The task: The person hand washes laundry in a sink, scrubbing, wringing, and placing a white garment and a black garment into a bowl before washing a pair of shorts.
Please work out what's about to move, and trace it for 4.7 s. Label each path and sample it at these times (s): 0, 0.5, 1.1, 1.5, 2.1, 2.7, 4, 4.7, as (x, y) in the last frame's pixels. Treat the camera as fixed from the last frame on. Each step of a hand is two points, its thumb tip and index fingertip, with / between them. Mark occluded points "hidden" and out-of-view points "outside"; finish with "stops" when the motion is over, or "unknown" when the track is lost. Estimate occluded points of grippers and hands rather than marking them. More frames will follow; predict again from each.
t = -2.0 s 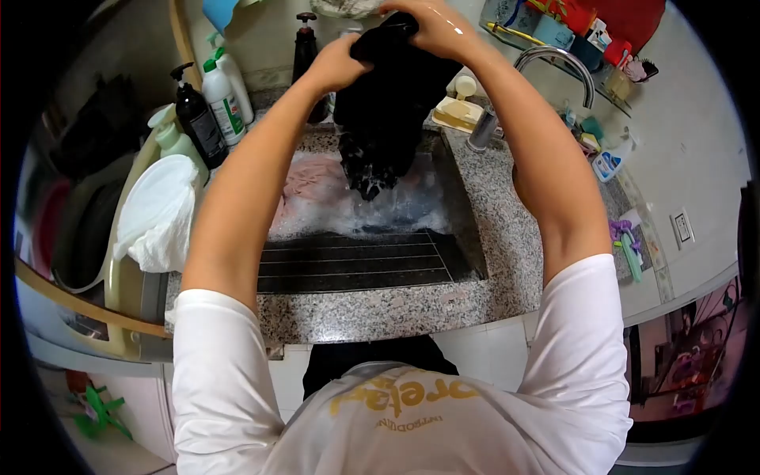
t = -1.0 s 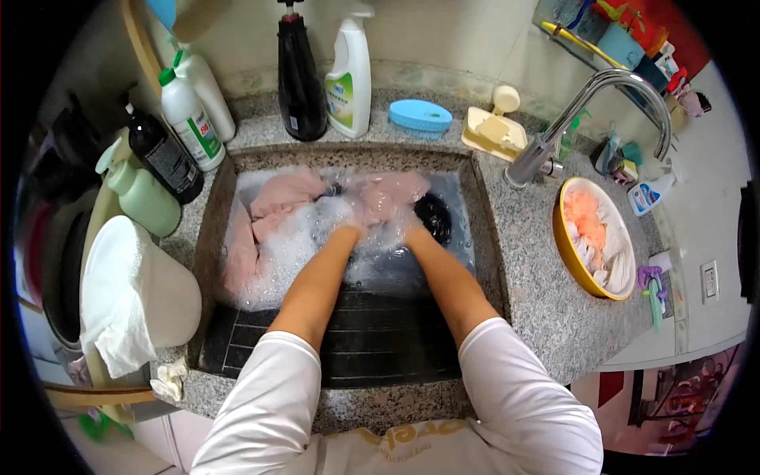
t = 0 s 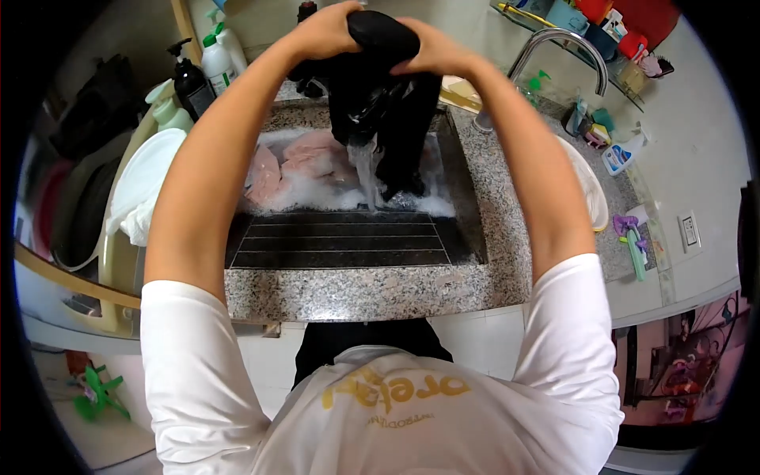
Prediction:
black garment: (382, 83) (365, 159) (422, 173) (382, 134) (370, 154) (361, 171) (324, 51) (365, 109)
left hand: (356, 42)/(366, 17) (346, 177)/(348, 131) (361, 181)/(352, 176) (373, 152)/(359, 107) unknown
right hand: (394, 69)/(387, 24) (389, 151)/(376, 127) (377, 180)/(379, 177) (383, 85)/(356, 81) unknown

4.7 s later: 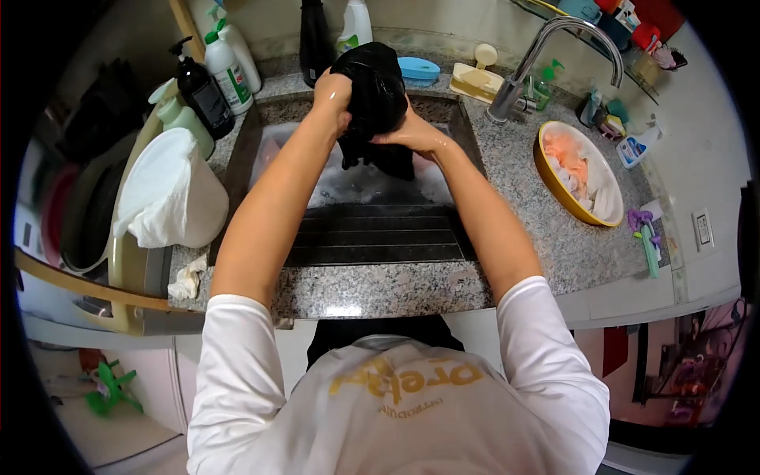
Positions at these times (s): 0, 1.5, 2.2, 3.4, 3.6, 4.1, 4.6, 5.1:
black garment: (374, 101) (371, 102) (380, 140) (353, 110) (348, 87) (471, 118) (559, 160) (569, 162)
pink shorts: (271, 152) (271, 152) (271, 152) (271, 152) (271, 152) (271, 152) (271, 152) (327, 127)
left hand: (355, 69)/(361, 66) (362, 111)/(388, 115) (410, 164)/(398, 170) (369, 136)/(356, 129) (360, 122)/(357, 116) (420, 165)/(406, 121) (370, 159)/(356, 134) (319, 173)/(302, 140)
right hand: (369, 141)/(385, 85) (444, 90)/(413, 92) (355, 104)/(362, 91) (335, 72)/(362, 54) (351, 74)/(374, 70) (489, 107)/(483, 108) (574, 136)/(587, 129) (373, 167)/(372, 136)

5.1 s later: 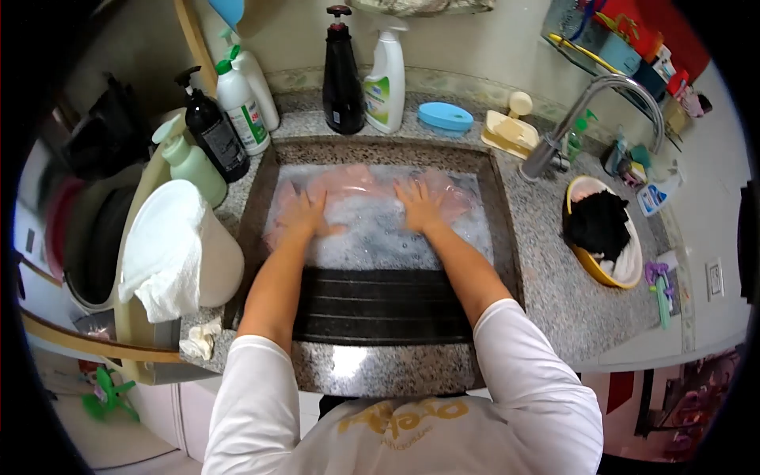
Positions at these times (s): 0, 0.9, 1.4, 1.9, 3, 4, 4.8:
pink shorts: (354, 188) (379, 224) (349, 229) (401, 249) (426, 246) (434, 159) (438, 237)
left hand: (340, 227)/(322, 188) (382, 189)/(383, 198) (390, 145)/(384, 157) (375, 211)/(360, 185) (421, 244)/(409, 223) outside (429, 200)/(424, 200)
right hand: (397, 221)/(397, 187) (413, 222)/(409, 189) (380, 218)/(394, 174) (460, 207)/(455, 200) (457, 141)/(454, 155) (580, 23)/(574, 26) (460, 153)/(466, 141)

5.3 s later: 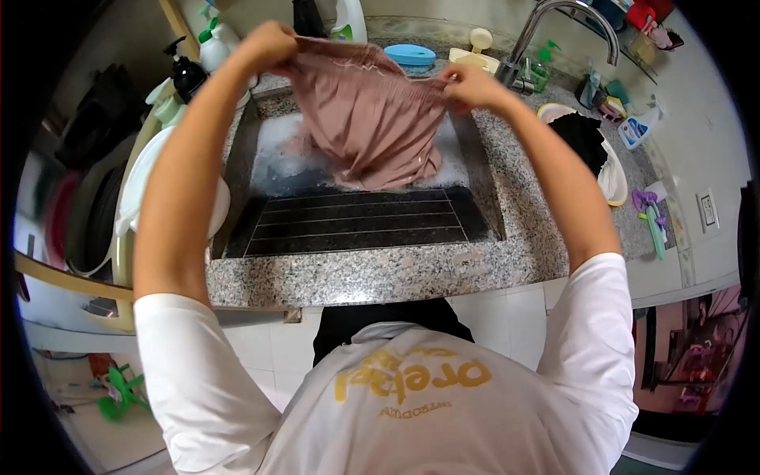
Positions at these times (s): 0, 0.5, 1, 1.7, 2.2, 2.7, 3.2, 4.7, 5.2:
pink shorts: (374, 119) hidden hidden (351, 142) (357, 148) (354, 151) (355, 144) (349, 170) (367, 165)

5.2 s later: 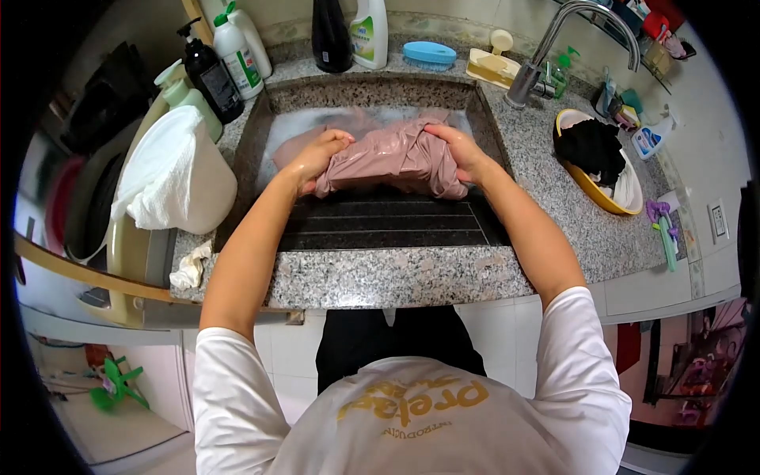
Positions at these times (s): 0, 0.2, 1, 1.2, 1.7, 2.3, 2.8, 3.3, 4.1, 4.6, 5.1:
pink shorts: (386, 160) (387, 159) (371, 174) (376, 183) (385, 135) (383, 191) (367, 196) (363, 198) (361, 196) (373, 196) (378, 182)
left hand: (349, 138)/(355, 141) (358, 141)/(363, 140) (360, 206)/(362, 179) (349, 223)/(362, 194) (328, 135)/(337, 112) (358, 180)/(355, 175) (356, 230)/(344, 208) (352, 233)/(356, 219) (351, 236)/(352, 223) (341, 191)/(335, 188) (357, 157)/(358, 153)
right hand: (428, 127)/(411, 132) (423, 129)/(408, 134) (416, 189)/(397, 170) (431, 230)/(398, 204) (465, 116)/(454, 89) (408, 171)/(405, 154) (399, 214)/(389, 195) (370, 186)/(373, 171) (355, 171)/(355, 167) (358, 142)/(367, 144) (373, 151)/(376, 148)

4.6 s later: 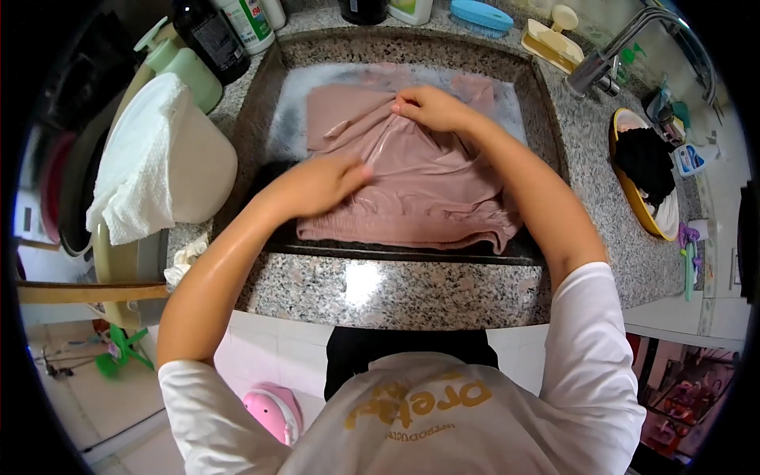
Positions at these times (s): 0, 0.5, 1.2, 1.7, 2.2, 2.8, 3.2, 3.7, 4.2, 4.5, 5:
pink shorts: (404, 178) (407, 154) (407, 136) (424, 132) (453, 141) (439, 151) (432, 150) (420, 144) (435, 153) (421, 123) (423, 154)
left hand: (369, 177)/(360, 170) (385, 124)/(385, 118) (368, 90)/(365, 90) (382, 38)/(400, 46) (371, 75)/(391, 74) (384, 69)/(399, 72) (376, 69)/(397, 78) (384, 68)/(403, 75) (389, 67)/(410, 73) (362, 49)/(395, 66) (366, 53)/(392, 62)
right hand: (391, 111)/(401, 114) (404, 118)/(406, 113) (416, 69)/(421, 74) (430, 39)/(437, 61) (343, 98)/(353, 103) (370, 85)/(377, 85) (362, 82)/(376, 91) (373, 70)/(383, 80) (367, 84)/(380, 88) (420, 37)/(422, 61) (363, 66)/(371, 69)

